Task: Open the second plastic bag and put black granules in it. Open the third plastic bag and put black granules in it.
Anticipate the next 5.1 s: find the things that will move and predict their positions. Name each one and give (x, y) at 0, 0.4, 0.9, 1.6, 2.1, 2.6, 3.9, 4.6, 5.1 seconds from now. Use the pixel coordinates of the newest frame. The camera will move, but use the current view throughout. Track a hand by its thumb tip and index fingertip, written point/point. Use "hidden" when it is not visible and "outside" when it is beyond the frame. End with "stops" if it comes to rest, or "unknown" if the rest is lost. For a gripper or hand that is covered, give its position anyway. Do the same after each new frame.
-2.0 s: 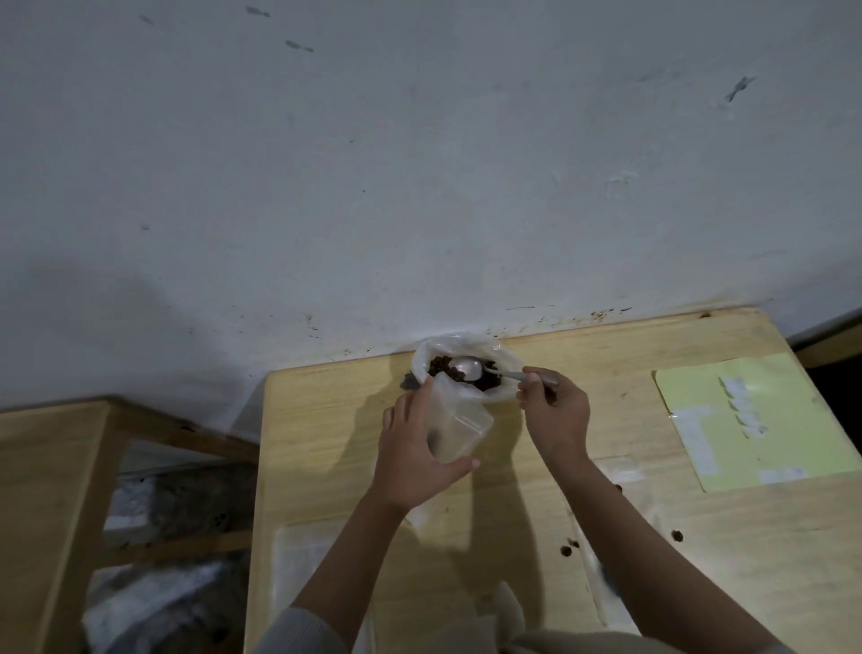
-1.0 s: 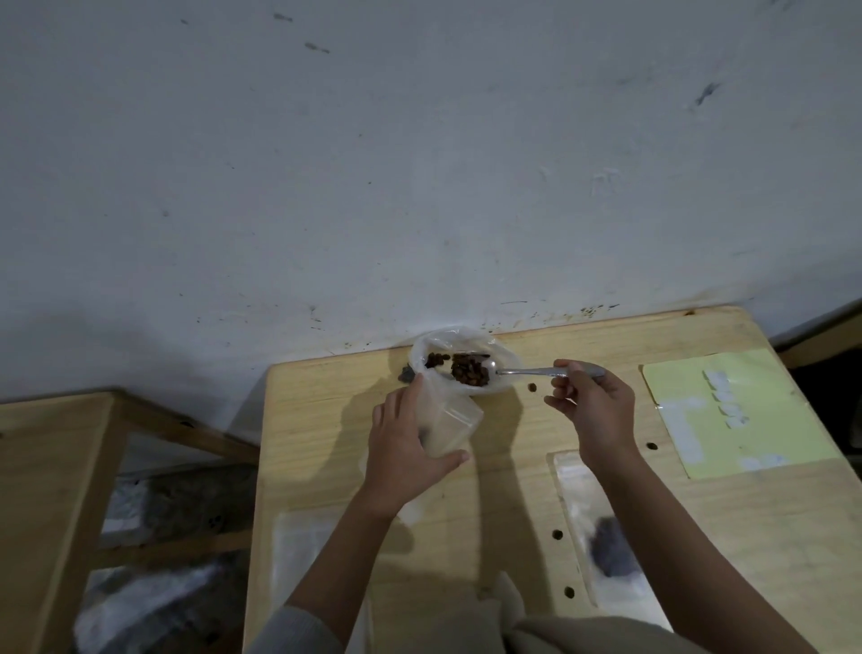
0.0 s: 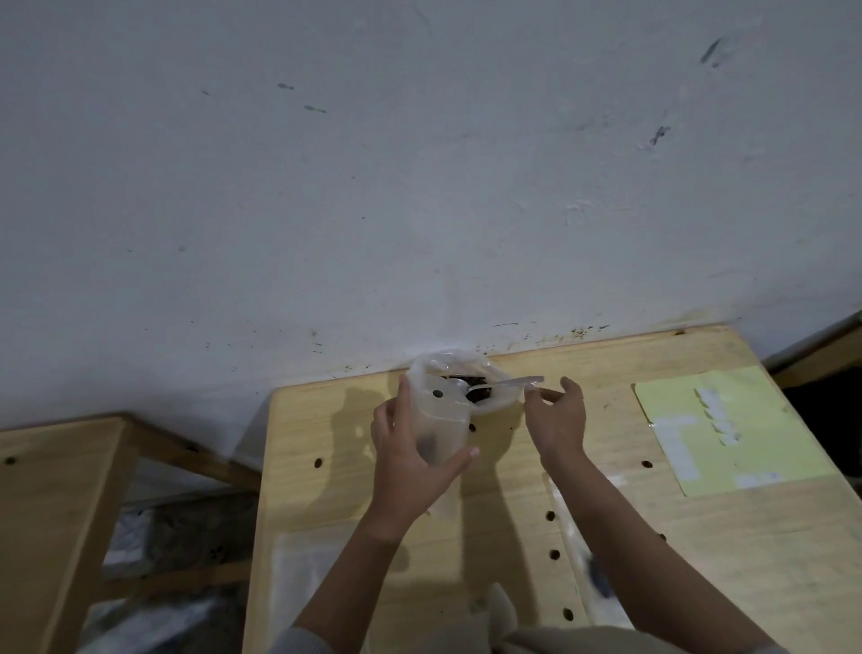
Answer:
clear zip bag: (440, 434) (461, 436) (494, 473) (503, 483) (495, 485) (501, 488) (593, 541) (602, 540) (615, 534)
left hand: (481, 453)/(404, 373) (493, 452)/(420, 373) (446, 425)/(441, 418) (457, 433)/(465, 449) (477, 439)/(483, 436) (484, 445)/(492, 450) (549, 488)/(556, 497) (555, 480)/(537, 458) (374, 530)/(359, 513)
right hand: (532, 385)/(558, 377) (494, 418)/(496, 418) (534, 415)/(531, 433) (525, 435)/(524, 440) (517, 436)/(513, 433) (506, 453)/(524, 455) (644, 512)/(670, 506) (629, 495)/(632, 483) (444, 539)/(442, 528)

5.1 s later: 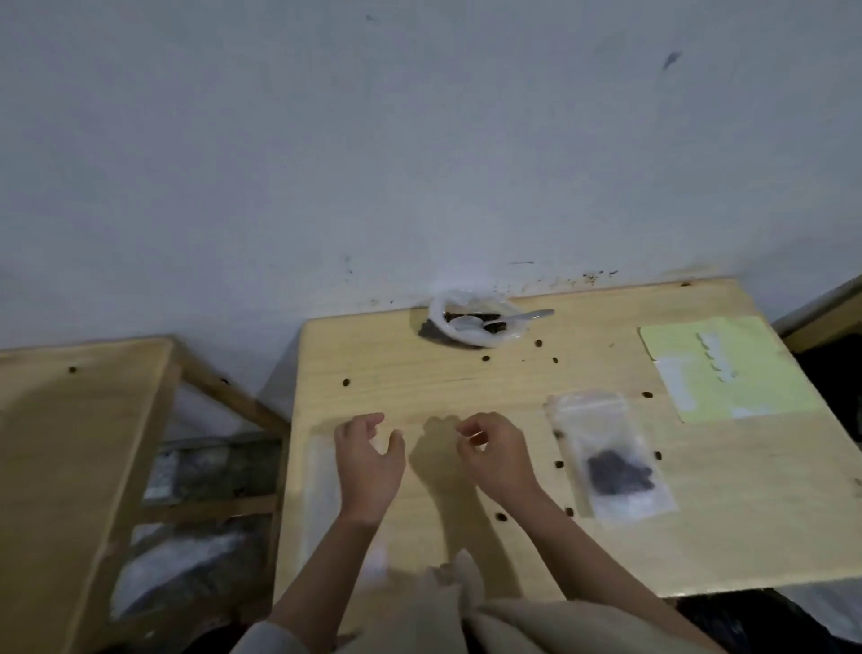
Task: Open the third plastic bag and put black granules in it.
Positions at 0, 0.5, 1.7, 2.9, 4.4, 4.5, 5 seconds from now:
clear zip bag: (334, 502) (346, 506) (455, 392) (491, 414) (484, 398) (484, 397) (495, 392)
left hand: (397, 428)/(383, 415) (345, 490)/(311, 454) (439, 373)/(441, 360) (480, 383)/(477, 376) (482, 384)/(478, 380) (480, 384)/(479, 379) (480, 404)/(484, 398)
right hand: (458, 439)/(457, 431) (364, 468)/(374, 463) (466, 376)/(476, 387) (500, 392)/(510, 401) (505, 394)/(494, 389) (505, 392)/(494, 387) (523, 370)/(506, 364)

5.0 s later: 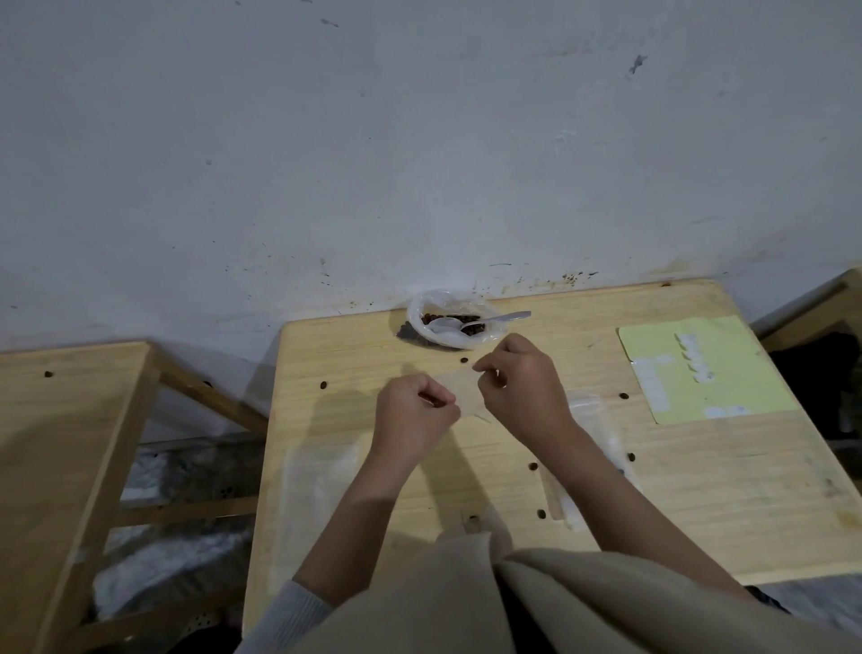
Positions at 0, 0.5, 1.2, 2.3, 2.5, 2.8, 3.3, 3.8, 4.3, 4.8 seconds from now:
metal spoon: (480, 321) (480, 321) (480, 321) (480, 321) (476, 313) (474, 310) (504, 312) (491, 327) (505, 314) (507, 314)
clear zip bag: (466, 398) (462, 385) (466, 391) (450, 367) (443, 361) (444, 362) (462, 358) (455, 361) (444, 366) (437, 362)
left hand: (452, 409)/(454, 405) (498, 429)/(442, 337) (461, 444)/(418, 356) (476, 381)/(433, 334) (475, 362)/(435, 322) (474, 359)/(437, 323) (492, 369)/(451, 320) (487, 371)/(442, 326) (473, 380)/(430, 329) (468, 380)/(426, 319)
right hand: (495, 375)/(478, 369) (473, 384)/(485, 371) (501, 385)/(503, 371) (513, 322)/(529, 326) (501, 307)/(505, 312) (498, 308)/(492, 311) (527, 312)/(520, 308) (519, 325)/(515, 321) (545, 307)/(540, 305) (544, 306)/(535, 300)

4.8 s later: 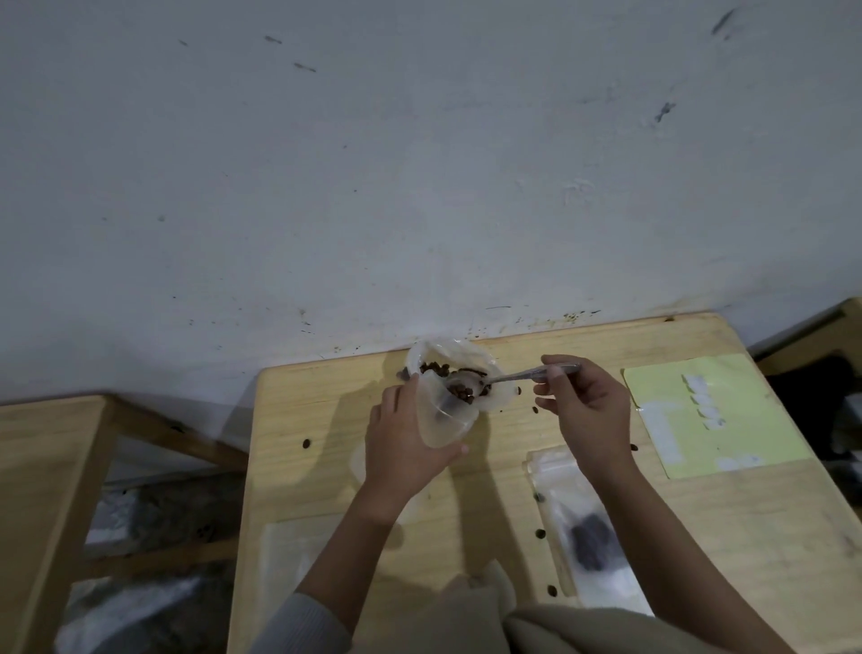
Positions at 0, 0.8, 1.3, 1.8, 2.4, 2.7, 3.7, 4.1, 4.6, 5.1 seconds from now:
metal spoon: (512, 376) (474, 377) (483, 371) (510, 385) (497, 370) (478, 376) (502, 374) (506, 366) (495, 382) hidden
clear zip bag: (434, 425) (439, 423) (437, 426) (432, 426) (434, 423) (439, 417) (432, 427) (428, 423) (430, 413) (463, 446)
left hand: (469, 446)/(420, 374) (470, 441)/(431, 369) (466, 446)/(424, 378) (461, 448)/(416, 380) (465, 441)/(418, 373) (471, 433)/(428, 365) (464, 448)/(418, 379) (460, 431)/(404, 366) (465, 425)/(403, 369) (500, 436)/(423, 377)
right hand: (553, 368)/(543, 362) (498, 383)/(494, 377) (521, 377)/(517, 371) (559, 383)/(549, 375) (518, 377)/(515, 367) (491, 381)/(482, 375) (544, 381)/(538, 374) (548, 373)/(543, 363) (523, 388)/(533, 373) (491, 414)/(486, 415)

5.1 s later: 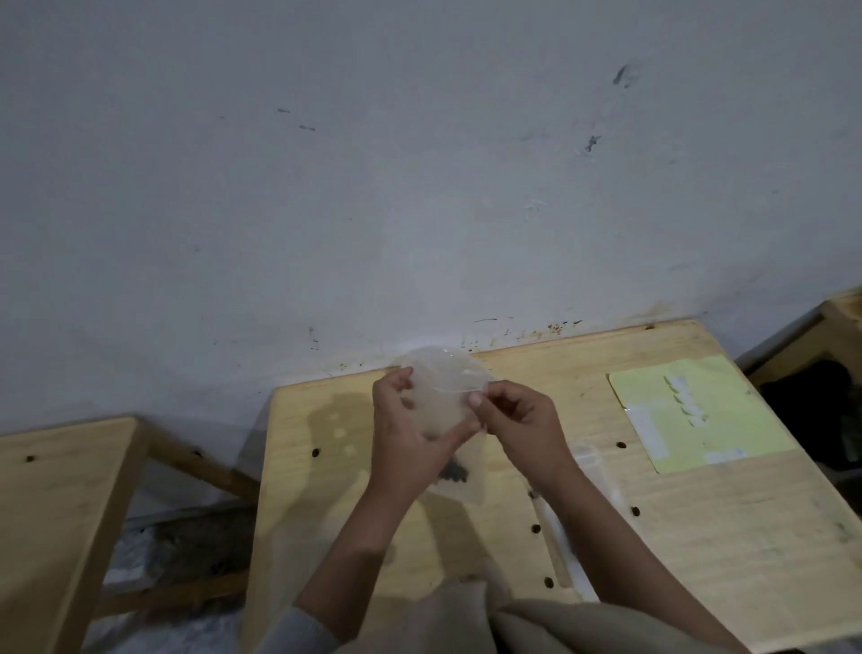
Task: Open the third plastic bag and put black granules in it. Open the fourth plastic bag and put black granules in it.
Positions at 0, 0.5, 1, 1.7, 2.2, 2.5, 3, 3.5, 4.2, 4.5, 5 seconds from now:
clear zip bag: (448, 429) (488, 455) (479, 453) (483, 477) (501, 484) (527, 502) (577, 519) (579, 517) (602, 513) stops
clear zip bag: (307, 580) (307, 580) (307, 580) (307, 580) (307, 580) (307, 580) (307, 580) (307, 580) (307, 580) (326, 594) (319, 597)
left hand: (480, 418)/(413, 373) (438, 416)/(440, 411) (430, 408)/(435, 423) (469, 438)/(467, 435) (475, 439)/(477, 445) (492, 453)/(502, 469) (543, 476)/(525, 448) (532, 475)/(518, 455) (311, 584)/(287, 553) (315, 593)/(288, 558) (309, 593)/(290, 556)
right hand: (472, 399)/(465, 398) (519, 409)/(521, 417) (494, 406)/(490, 410) (495, 444)/(492, 435) (524, 453)/(517, 446) (575, 500)/(573, 507) (624, 496)/(621, 489) (612, 490)/(616, 480) (360, 570)/(363, 557) (339, 571)/(350, 560) (317, 563)/(323, 559)

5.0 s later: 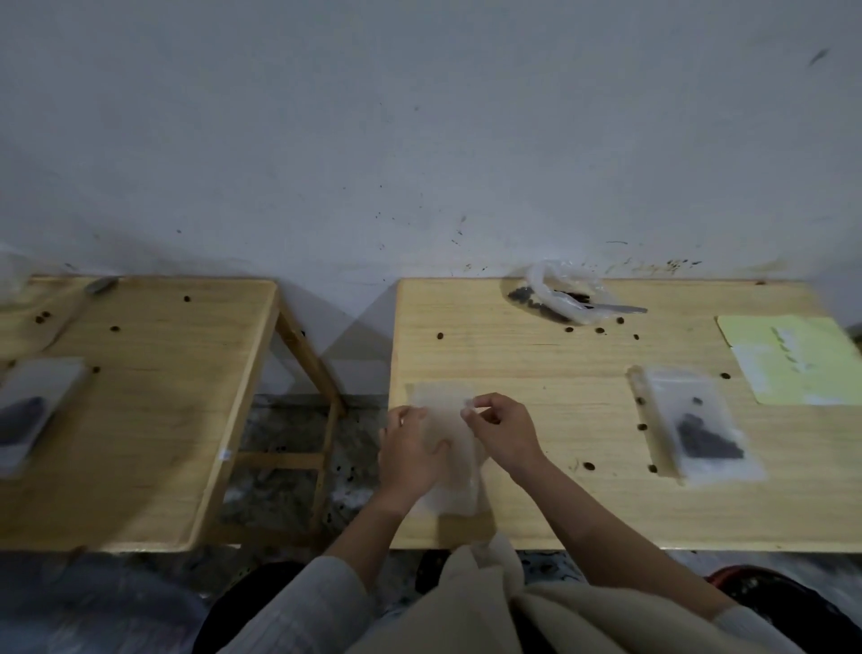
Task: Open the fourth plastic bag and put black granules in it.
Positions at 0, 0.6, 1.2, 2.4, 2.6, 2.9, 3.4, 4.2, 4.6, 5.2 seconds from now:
clear zip bag: (447, 445) (527, 347) (561, 303) (603, 331) (607, 332) (604, 334) (603, 336) (593, 342) (591, 342) (605, 307)
left hand: (447, 436)/(427, 408) (516, 314)/(492, 306) (552, 299)/(552, 287) (606, 327)/(601, 323) (596, 330)/(599, 322) (593, 334)/(604, 321) (596, 336)/(604, 328) (584, 326)/(584, 321) (575, 330)/(586, 319) (624, 325)/(605, 306)
right hand: (463, 410)/(467, 408) (545, 357)/(535, 340) (572, 322)/(572, 298) (609, 324)/(605, 312) (606, 335)/(615, 319) (617, 334)/(606, 325) (611, 338)/(596, 327) (597, 332)/(595, 330) (595, 334)/(593, 327) (606, 321)/(608, 313)

